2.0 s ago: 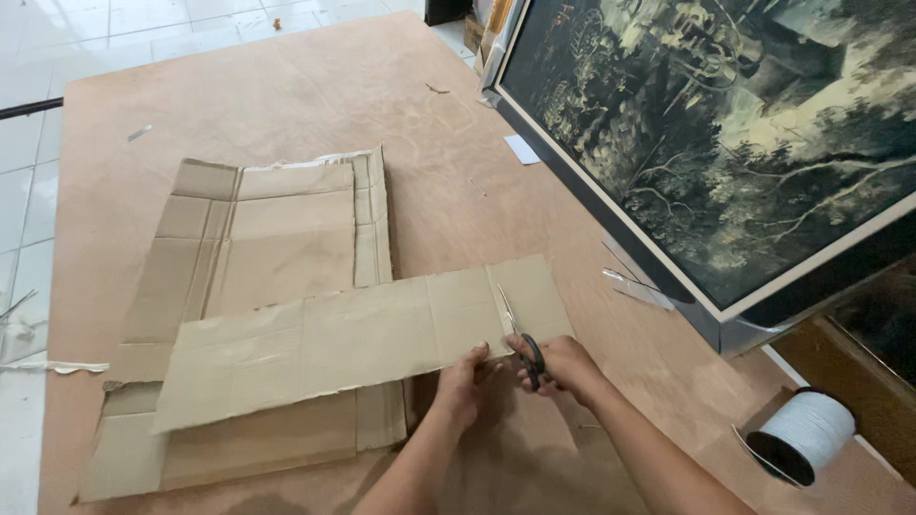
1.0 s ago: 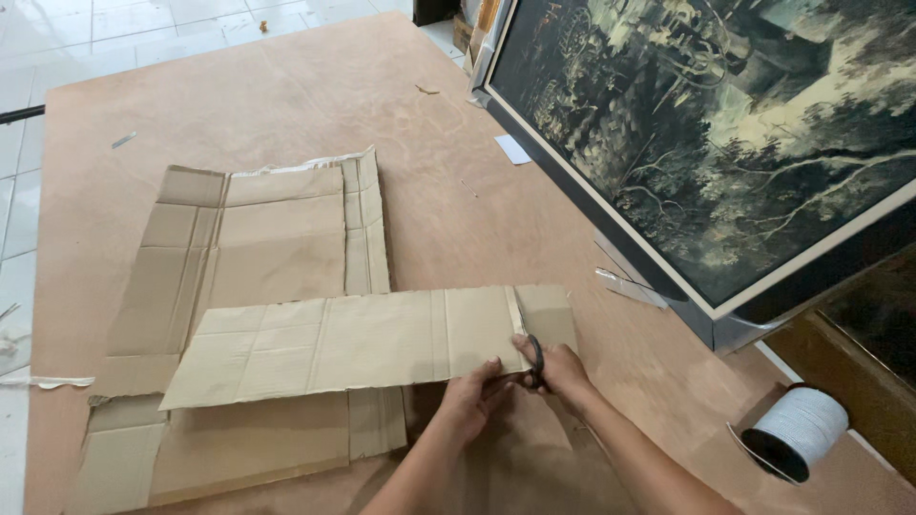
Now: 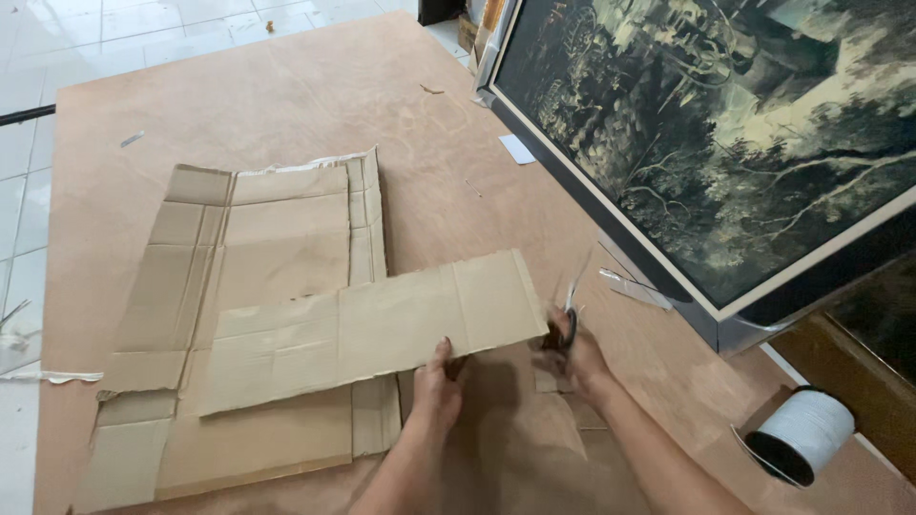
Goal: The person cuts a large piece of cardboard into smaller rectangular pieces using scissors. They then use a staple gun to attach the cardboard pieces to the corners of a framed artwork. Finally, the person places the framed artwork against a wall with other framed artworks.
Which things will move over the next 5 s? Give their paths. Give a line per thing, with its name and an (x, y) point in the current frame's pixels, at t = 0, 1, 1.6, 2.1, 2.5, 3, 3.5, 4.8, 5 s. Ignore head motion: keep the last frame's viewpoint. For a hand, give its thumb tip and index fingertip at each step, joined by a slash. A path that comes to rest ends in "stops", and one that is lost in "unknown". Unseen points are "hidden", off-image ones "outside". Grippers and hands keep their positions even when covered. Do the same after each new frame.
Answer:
black-handled scissors: (570, 312) (503, 358) (502, 361) (508, 366) (516, 361) (502, 371) (547, 337) (536, 318) (542, 313)
cardboard strip: (375, 329) (367, 307) (372, 307) (385, 318) (400, 324) (341, 327) (356, 293) (394, 320) (379, 312)
left hand: (448, 342)/(452, 344) (458, 317)/(454, 334) (458, 318)/(460, 329) (467, 335)/(467, 336) (482, 346)/(483, 347) (448, 333)/(449, 360) (463, 331)/(454, 341) (495, 347)/(479, 336) (458, 322)/(451, 330)
right hand: (550, 309)/(541, 320) (489, 369)/(496, 379) (488, 373)/(493, 386) (492, 374)/(495, 384) (496, 356)/(508, 378) (501, 367)/(510, 407) (551, 326)/(550, 377) (513, 338)/(530, 346) (525, 317)/(520, 338)

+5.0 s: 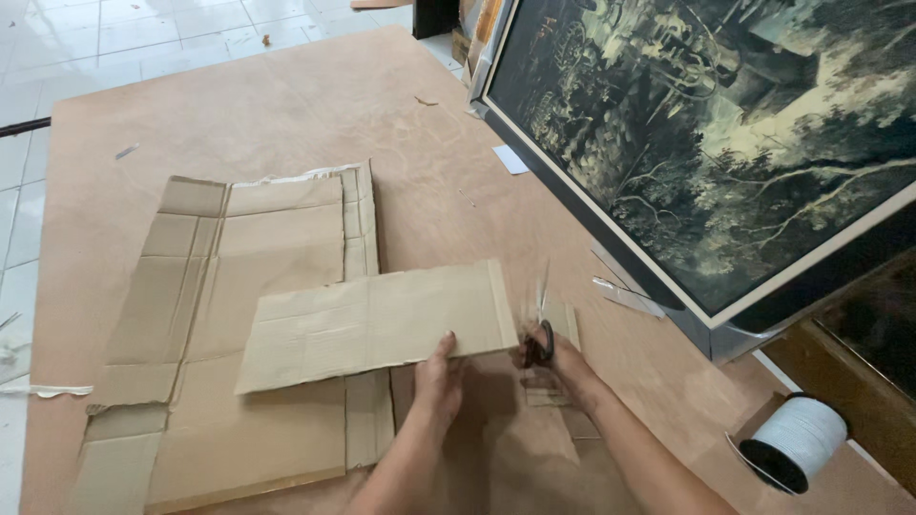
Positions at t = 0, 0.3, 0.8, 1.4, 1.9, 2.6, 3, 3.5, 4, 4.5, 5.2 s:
black-handled scissors: (541, 323) (487, 378) (487, 375) (487, 375) (497, 374) (538, 351) (516, 363) (531, 348) (528, 365) (529, 363) (551, 315)
cardboard strip: (378, 323) (350, 311) (388, 321) (392, 321) (400, 321) (361, 314) (401, 322) (429, 305) (428, 329) (427, 340) (431, 322)
left hand: (457, 333)/(450, 342) (435, 310)/(429, 315) (455, 326)/(459, 339) (467, 327)/(465, 342) (480, 338)/(484, 357) (448, 328)/(432, 368) (488, 336)/(495, 357) (514, 336)/(515, 345) (508, 350)/(504, 364) (510, 361)/(503, 363) (441, 333)/(450, 334)
right hand: (525, 327)/(519, 349) (475, 412)/(480, 410) (474, 386)/(479, 398) (475, 383)/(473, 390) (478, 376)/(492, 396) (541, 346)/(545, 381) (494, 343)/(508, 384) (513, 329)/(521, 374) (506, 347)/(528, 386) (509, 344)/(520, 382) (526, 333)/(551, 339)

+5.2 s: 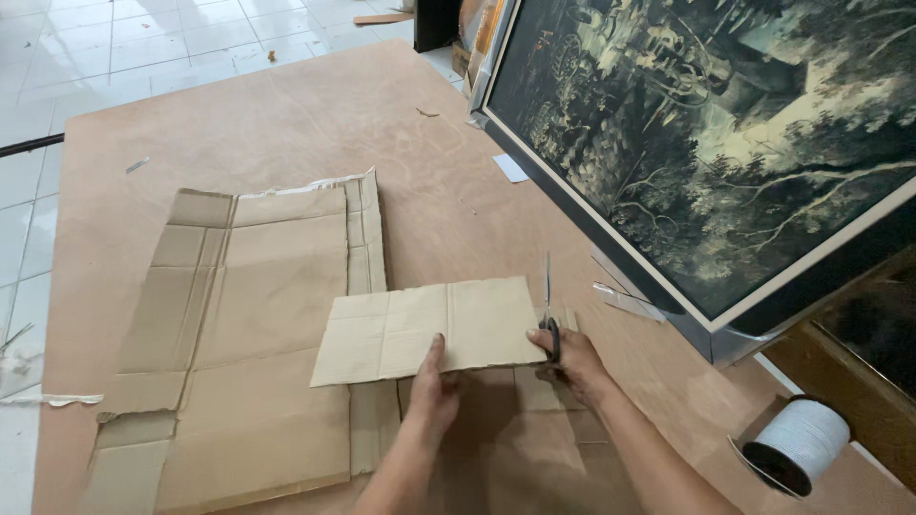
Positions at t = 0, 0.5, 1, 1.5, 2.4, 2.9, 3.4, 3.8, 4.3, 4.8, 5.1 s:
black-handled scissors: (550, 320) (497, 374) (492, 368) (492, 378) (510, 356) (517, 362) (528, 363) (527, 364) (535, 349) (552, 324) (508, 359)
cardboard strip: (432, 329) (398, 294) (412, 310) (410, 312) (392, 310) (439, 319) (459, 332) (459, 332) (454, 333) (434, 293) (399, 285)
small cardboard rectangle: (541, 375) (537, 350) (537, 350) (537, 350) (537, 350) hidden hidden hidden hidden hidden hidden
small cardboard rectangle: hidden hidden hidden hidden hidden hidden hidden hidden hidden (535, 377) (541, 351)
left hand: (442, 340)/(451, 341) (438, 311)/(420, 305) (453, 324)/(440, 326) (454, 326)/(432, 333) (438, 339)/(403, 357) (482, 349)/(484, 366) (499, 368)/(491, 369) (501, 364)/(496, 365) (508, 372)/(499, 372) (446, 331)/(429, 346) (418, 319)/(425, 321)
right hand: (525, 338)/(551, 344) (482, 396)/(494, 406) (479, 381)/(492, 398) (474, 385)/(492, 401) (512, 353)/(510, 394) (509, 346)/(518, 385) (506, 348)/(531, 381) (506, 349)/(527, 387) (515, 338)/(531, 375) (522, 340)/(531, 345) (493, 371)/(491, 387)

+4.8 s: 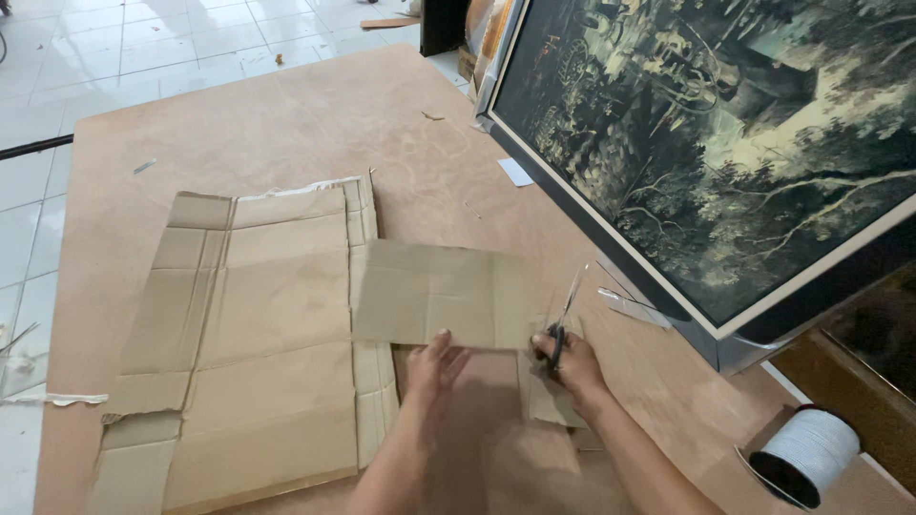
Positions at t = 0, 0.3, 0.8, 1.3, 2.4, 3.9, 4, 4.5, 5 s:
black-handled scissors: (560, 328) (515, 362) (509, 362) (509, 366) (504, 378) (530, 354) (521, 356) (527, 361) (543, 359)
cardboard strip: (441, 295) (406, 286) (417, 293) (426, 301) (465, 305) (431, 294) (451, 299) (485, 308) (493, 333)
small cardboard rectangle: (547, 383) (554, 358) (554, 358) (554, 358) (554, 358) (554, 358) (554, 358) hidden hidden
left hand: (453, 333)/(435, 348) (425, 320)/(431, 322) (437, 328)/(440, 331) (440, 335)/(445, 338) (477, 335)/(485, 347) (457, 332)/(461, 352) (472, 338)/(476, 353) (496, 350)/(485, 378) (525, 367)/(528, 371)
right hand: (529, 343)/(538, 348) (499, 374)/(498, 390) (493, 372)/(498, 389) (492, 378)/(500, 395) (491, 386)/(501, 406) (534, 359)/(536, 378) (520, 354)/(517, 381) (528, 350)/(526, 387) (524, 347)/(529, 384)

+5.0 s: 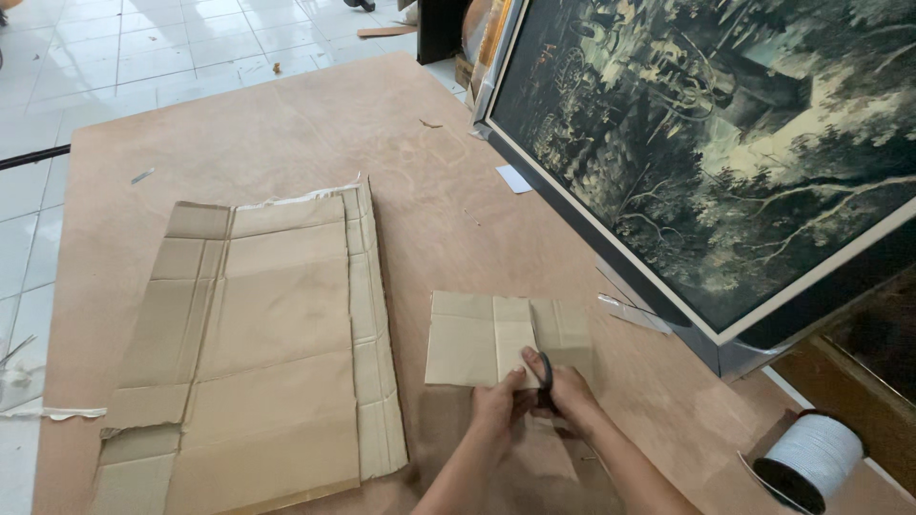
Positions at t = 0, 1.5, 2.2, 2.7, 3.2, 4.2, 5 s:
black-handled scissors: (542, 366) (514, 380) (498, 377) (498, 380) (503, 390) (510, 399) (539, 366)
cardboard strip: (492, 340) (438, 285) (483, 300) (483, 300) (488, 308) (476, 318) (481, 318)
left hand: (525, 374)/(528, 378) (420, 328)/(409, 316) (463, 340)/(437, 346) (463, 337)/(438, 342) (466, 339)/(463, 334) (461, 352)/(433, 361) (464, 353)/(441, 351)
right hand: (524, 355)/(529, 392) (501, 395)/(506, 397) (489, 385)/(491, 403) (484, 388)/(497, 410) (484, 391)/(502, 408) (505, 383)/(491, 432) (541, 357)/(549, 410)

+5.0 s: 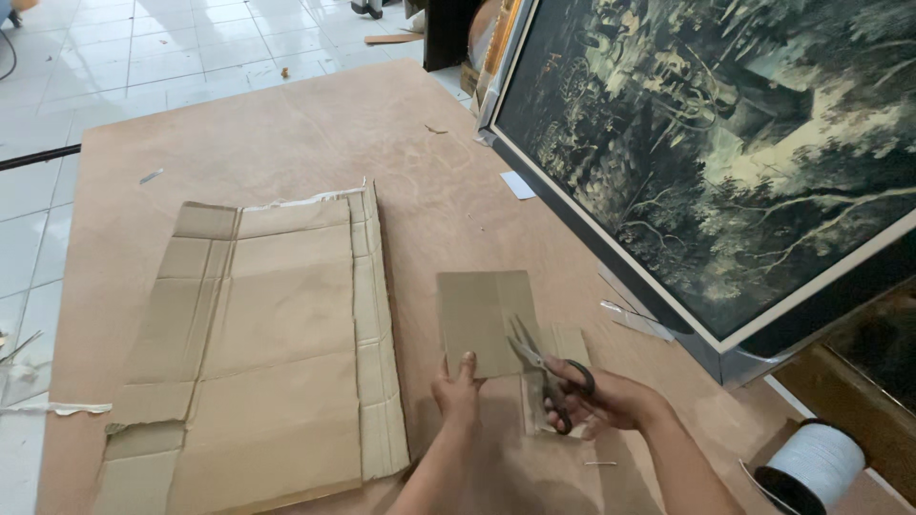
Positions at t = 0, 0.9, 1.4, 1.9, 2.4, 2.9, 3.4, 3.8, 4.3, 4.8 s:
black-handled scissors: (548, 372) (555, 370) (620, 349) (673, 414) (684, 412) stops
cardboard strip: (488, 323) (520, 346) (539, 346) (555, 359) (556, 360) (556, 360) (556, 360) (544, 356) (595, 366) (637, 293)
yellow-handled staple gun: hidden hidden hidden hidden outside outside (644, 399) (500, 395) (528, 396) (578, 310)
left hand: (471, 358)/(447, 355) (522, 378)/(519, 374) (529, 378)/(524, 381) (618, 398)/(603, 380) outside outside (634, 338)/(650, 375) (511, 359)/(513, 378) (537, 369)/(527, 372) (567, 314)/(558, 315)
right hand: (549, 364)/(555, 417) (533, 353)/(541, 386) (591, 377)/(602, 378) (670, 442)/(672, 428) outside outside (640, 439)/(645, 399) (531, 377)/(578, 380) (590, 391)/(613, 385) (664, 311)/(675, 299)

